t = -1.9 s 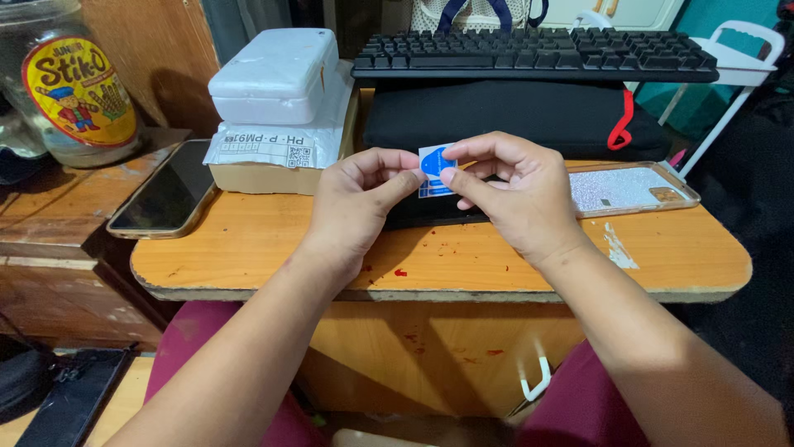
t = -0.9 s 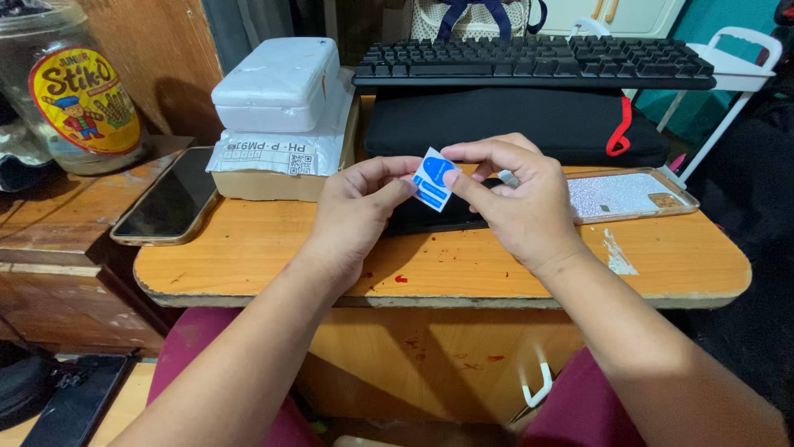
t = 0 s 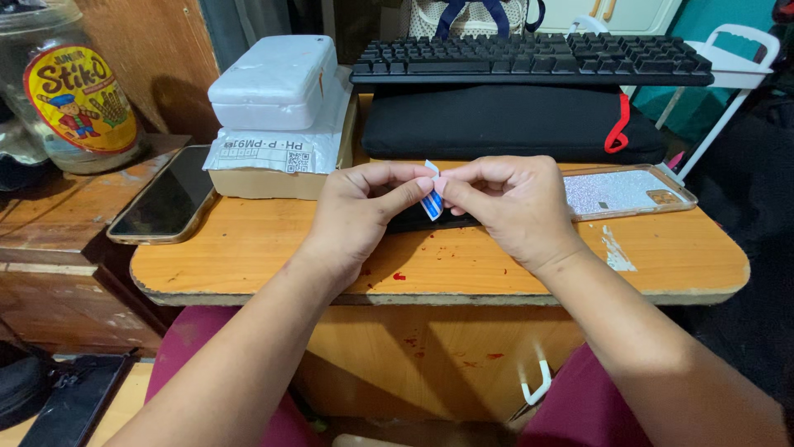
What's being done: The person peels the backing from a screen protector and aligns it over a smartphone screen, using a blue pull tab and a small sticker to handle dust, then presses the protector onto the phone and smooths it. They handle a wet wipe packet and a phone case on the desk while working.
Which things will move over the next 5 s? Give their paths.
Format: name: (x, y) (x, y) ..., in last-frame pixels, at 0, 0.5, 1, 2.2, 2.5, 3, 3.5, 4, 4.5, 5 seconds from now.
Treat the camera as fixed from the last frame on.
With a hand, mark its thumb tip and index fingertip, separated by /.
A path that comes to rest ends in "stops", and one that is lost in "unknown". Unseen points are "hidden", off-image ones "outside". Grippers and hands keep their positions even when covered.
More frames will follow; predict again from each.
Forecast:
white sticker backing sheet with blue strips: (432, 195) (432, 192) (439, 197) (392, 153) stops
round blue dust removal sticker: (435, 178) (437, 178) (445, 181) (456, 163) (448, 173) (437, 173) (431, 179) (426, 194) (449, 152) (503, 89)
black smartphone without a case: (432, 220) (432, 220) (432, 220) (432, 220) (432, 220) (432, 220) (432, 220) (432, 220) (433, 204) (442, 207)
left hand: (427, 183)/(433, 175) (425, 182)/(432, 172) (431, 191)/(437, 180) (438, 198)/(432, 166) (438, 195)/(441, 175) (430, 184)/(426, 171) (426, 185)/(417, 181) (425, 188)/(415, 176) (439, 220)/(407, 172) (458, 246)/(398, 212)
right hand: (445, 187)/(441, 182) (448, 180)/(443, 179) (456, 178)/(452, 181) (477, 157)/(472, 160) (463, 167)/(460, 171) (455, 171)/(450, 175) (469, 154)/(436, 175) (435, 191)/(431, 183) (459, 160)/(466, 153) (498, 129)/(511, 101)

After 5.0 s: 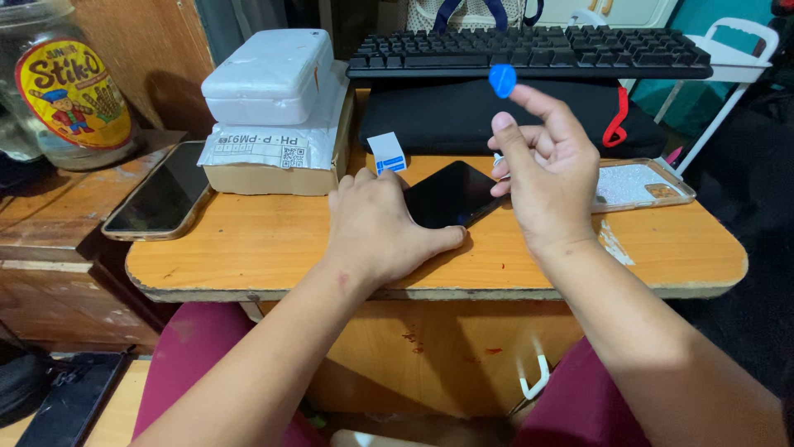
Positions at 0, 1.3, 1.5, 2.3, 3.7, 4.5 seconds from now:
round blue dust removal sticker: (502, 81) (455, 68) (451, 70) (461, 42) (485, 63) (497, 58)
black smartphone without a case: (440, 200) (379, 148) (378, 153) (373, 161) (391, 164) (388, 164)
left hand: (457, 240)/(396, 207) (382, 130)/(399, 154) (382, 135)/(394, 165) (399, 148)/(401, 151) (426, 162)/(384, 152) (421, 164)/(375, 156)
right hand: (497, 122)/(510, 93) (405, 177)/(463, 85) (406, 175)/(459, 84) (406, 120)/(470, 45) (462, 128)/(496, 79) (452, 126)/(505, 77)

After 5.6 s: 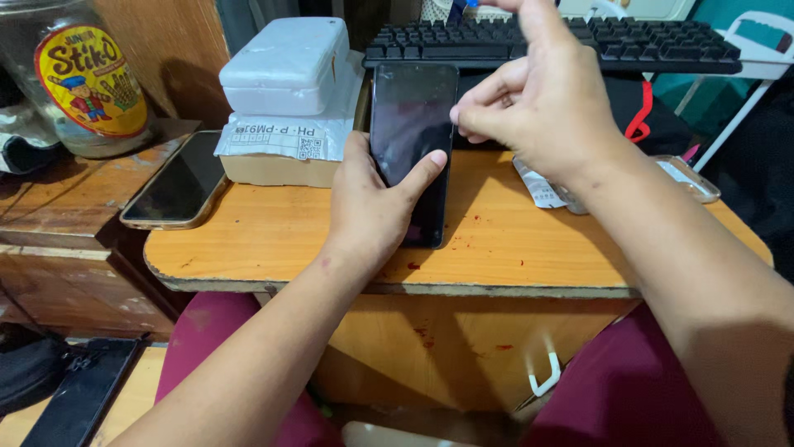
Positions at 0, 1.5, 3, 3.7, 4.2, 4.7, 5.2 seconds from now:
round blue dust removal sticker: (471, 4) hidden (426, 8) outside outside outside outside
left hand: (439, 159)/(389, 158) (443, 154)/(394, 149) (448, 159)/(400, 150) (446, 156)/(400, 149) (447, 155)/(400, 149) (444, 156)/(401, 148) (465, 178)/(411, 152)
right hand: (461, 109)/(480, 8) (458, 94)/outside (458, 125)/(444, 9) (458, 114)/outside (466, 91)/outside (451, 145)/outside (476, 73)/outside

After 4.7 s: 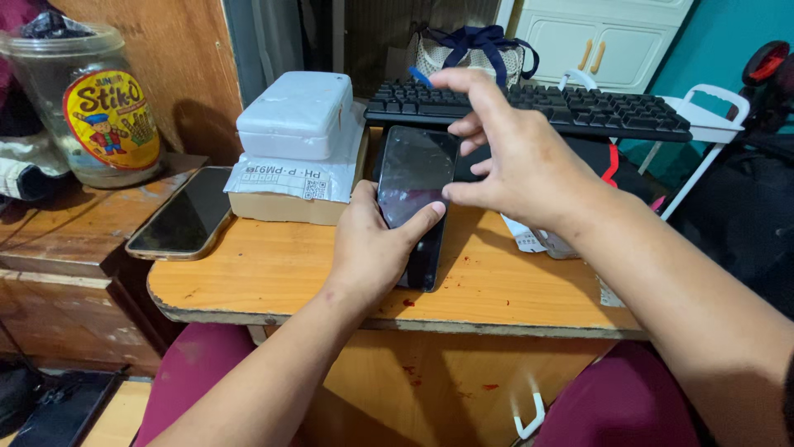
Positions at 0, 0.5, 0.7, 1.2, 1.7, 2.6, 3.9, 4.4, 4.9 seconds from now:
round blue dust removal sticker: (419, 77) (469, 50) (510, 84) (435, 165) (427, 179) (426, 182) (427, 187) stops
black smartphone without a case: (413, 205) (421, 207) (396, 186) (390, 188) (387, 188) (385, 188) (390, 190) stops
left hand: (440, 207)/(401, 197) (457, 227)/(410, 201) (420, 184)/(393, 191) (382, 170)/(393, 188) (378, 171)/(388, 192) (392, 171)/(396, 189) (401, 184)/(374, 185) (402, 186)/(368, 182) (405, 187)/(378, 188)
right hand: (445, 198)/(439, 82) (468, 139)/(479, 52) (504, 125)/(515, 96) (466, 179)/(440, 177) (458, 185)/(433, 185) (455, 190)/(437, 188) (453, 189)/(437, 191) stops

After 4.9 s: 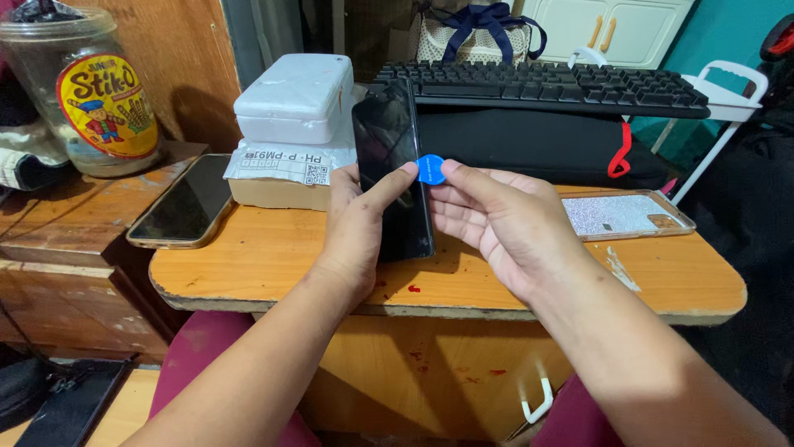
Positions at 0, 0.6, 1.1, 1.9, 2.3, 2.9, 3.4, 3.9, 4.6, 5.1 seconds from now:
round blue dust removal sticker: (431, 169) (418, 173) (420, 174) (432, 176) (449, 177) (474, 178) (494, 179) (484, 181) (468, 183) (477, 180)
black smartphone without a case: (393, 170) (391, 171) (396, 171) (401, 172) (459, 151) (496, 153) (486, 147) (494, 154) (442, 163) (441, 178)
left hand: (408, 166)/(381, 168) (402, 168)/(388, 170) (404, 168)/(393, 166) (406, 184)/(379, 165) (453, 195)/(446, 162) (445, 194)/(441, 172) (434, 177)/(435, 169) (427, 177)/(441, 180) (407, 160)/(392, 217) (395, 159)/(403, 143)
right hand: (457, 167)/(438, 174) (428, 177)/(414, 178) (422, 184)/(413, 179) (450, 175)/(428, 180) (484, 162)/(465, 168) (493, 184)/(489, 176) (486, 185)/(480, 173) (485, 185)/(480, 165) (458, 190)/(453, 183) (480, 178)/(468, 159)

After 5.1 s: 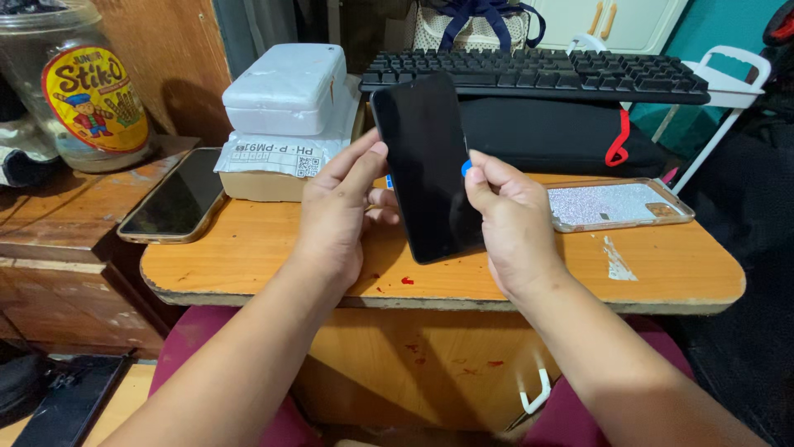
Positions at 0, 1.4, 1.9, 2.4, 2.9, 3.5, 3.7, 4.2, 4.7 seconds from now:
round blue dust removal sticker: (466, 169) (454, 188) (460, 179) (458, 177) (461, 175) (460, 184) (459, 187) stops
black smartphone without a case: (429, 168) (426, 134) (443, 122) (443, 121) (444, 121) (426, 137) (423, 142) stops
left hand: (381, 149)/(390, 132) (482, 135)/(394, 70) (486, 126)/(428, 61) (477, 129)/(439, 69) (478, 131)/(447, 70) (464, 106)/(396, 52) (462, 102)/(390, 62) (455, 106)/(380, 67) (466, 110)/(383, 65)
right hand: (469, 167)/(458, 148) (430, 204)/(427, 209) (438, 198)/(432, 188) (437, 198)/(433, 195) (437, 195)/(432, 194) (438, 203)/(430, 196) (435, 206)/(434, 209) (432, 210)/(441, 219) (434, 207)/(442, 221)

